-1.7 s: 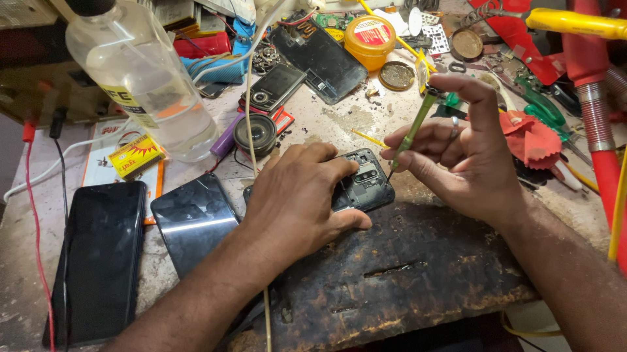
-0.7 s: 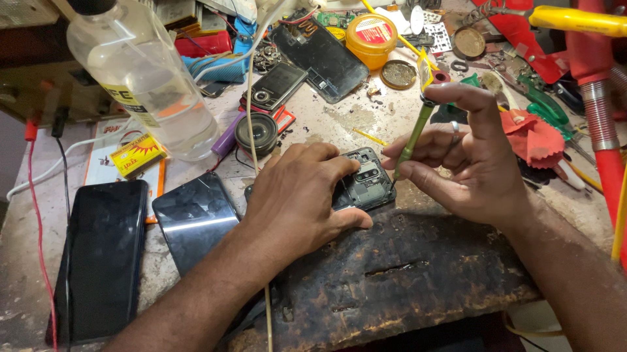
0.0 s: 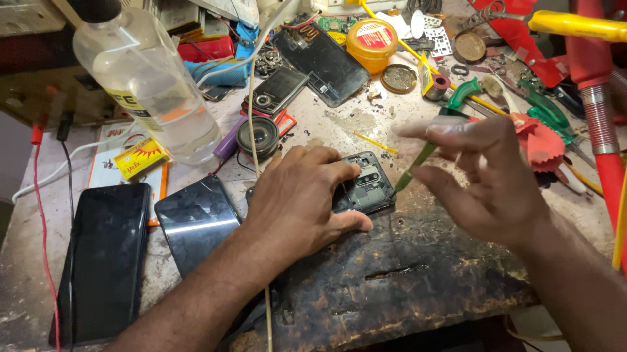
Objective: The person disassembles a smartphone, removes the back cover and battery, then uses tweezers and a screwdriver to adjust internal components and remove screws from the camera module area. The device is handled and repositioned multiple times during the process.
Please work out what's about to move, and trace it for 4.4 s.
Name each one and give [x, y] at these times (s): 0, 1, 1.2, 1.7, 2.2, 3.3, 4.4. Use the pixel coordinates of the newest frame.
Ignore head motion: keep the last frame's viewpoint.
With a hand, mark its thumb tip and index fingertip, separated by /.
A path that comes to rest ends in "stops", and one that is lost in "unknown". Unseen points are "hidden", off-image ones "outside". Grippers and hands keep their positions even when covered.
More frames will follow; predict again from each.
green precision screwdriver: [420, 159] [399, 179] [392, 173] [447, 94] [443, 98] [413, 126] [424, 116]
left hand: [369, 231]/[355, 171] [363, 234]/[354, 172] [365, 232]/[351, 172] [371, 237]/[360, 174] [375, 241]/[363, 176] stops
right hand: [421, 181]/[448, 140] [397, 191]/[417, 149] [390, 192]/[406, 144] [425, 122]/[476, 63] [420, 120]/[467, 64] [399, 151]/[433, 85] [404, 138]/[446, 79]

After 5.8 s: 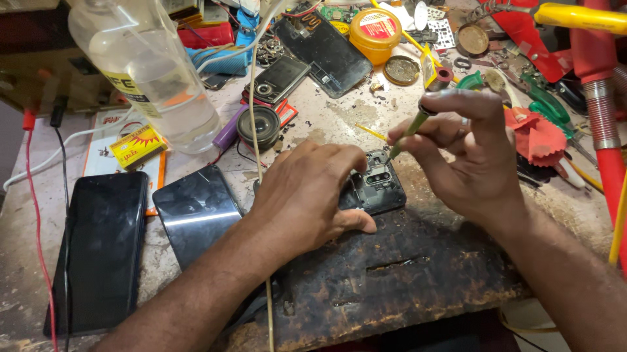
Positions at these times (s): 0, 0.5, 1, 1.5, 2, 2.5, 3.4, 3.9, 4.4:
green precision screwdriver: [409, 134] [413, 120] [415, 115] [404, 121] [397, 133] [403, 128] [438, 96] [432, 102] [415, 112]
left hand: [376, 233]/[362, 168] [374, 232]/[380, 176] [374, 228]/[376, 179] [371, 229]/[378, 177] [372, 228]/[379, 176] [371, 226]/[376, 173] [375, 236]/[365, 180] [374, 227]/[361, 167] [378, 228]/[364, 164]
right hand: [407, 140]/[434, 97] [390, 148]/[431, 90] [397, 145]/[439, 89] [392, 148]/[418, 97] [390, 155]/[409, 108] [391, 157]/[423, 103] [417, 119]/[461, 58] [416, 135]/[461, 55] [401, 143]/[432, 69]

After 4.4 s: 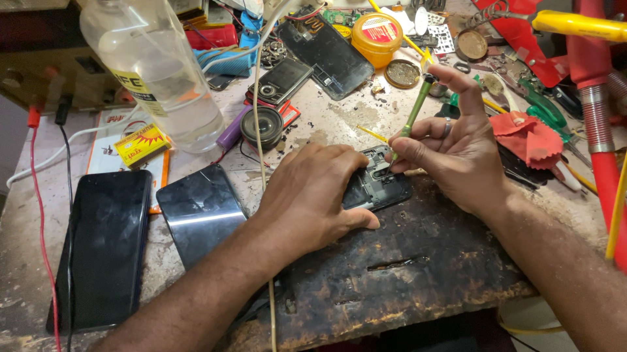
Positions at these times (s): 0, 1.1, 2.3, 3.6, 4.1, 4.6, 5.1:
green precision screwdriver: [414, 115] [410, 135] [401, 142] [458, 93] [437, 98] [436, 103] [429, 113]
smartphone with exposed internals: [367, 183] [366, 184] [364, 184] [371, 194] [385, 207] [369, 207] [369, 207]
left hand: [377, 228]/[364, 165] [376, 232]/[362, 173] [373, 236]/[345, 187] [363, 241]/[351, 194] [386, 246]/[362, 205] [370, 182]/[361, 156] [382, 186]/[381, 163]
right hand: [400, 146]/[432, 73] [400, 168]/[431, 103] [397, 169]/[427, 125] [431, 114]/[505, 59] [416, 117]/[461, 69] [412, 126]/[473, 69] [410, 131]/[465, 73]

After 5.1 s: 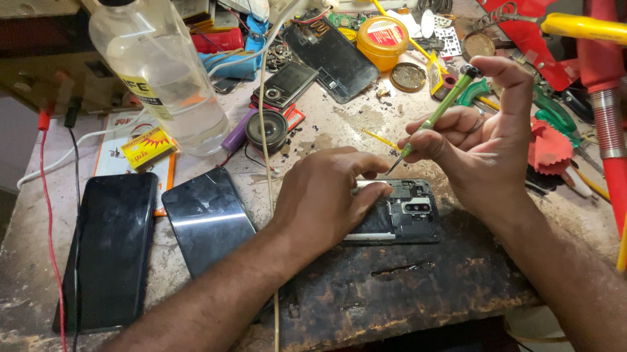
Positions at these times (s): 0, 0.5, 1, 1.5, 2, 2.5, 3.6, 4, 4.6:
green precision screwdriver: [435, 116] [447, 119] [460, 129] [456, 135] [444, 121] [413, 140] [412, 158] [416, 151] [407, 160]
left hand: [387, 189]/[386, 166] [393, 188]/[381, 182] [397, 190]/[386, 180] [394, 186]/[384, 181] [404, 238]/[378, 160] [376, 266]/[369, 195] [378, 257]/[373, 197] stops
right hand: [416, 134]/[472, 76] [424, 134]/[497, 69] [428, 144]/[524, 87] [422, 153]/[511, 96] [419, 144]/[484, 86] [402, 168]/[435, 106] [420, 161]/[446, 133] [420, 150]/[455, 121] [397, 180]/[424, 136]

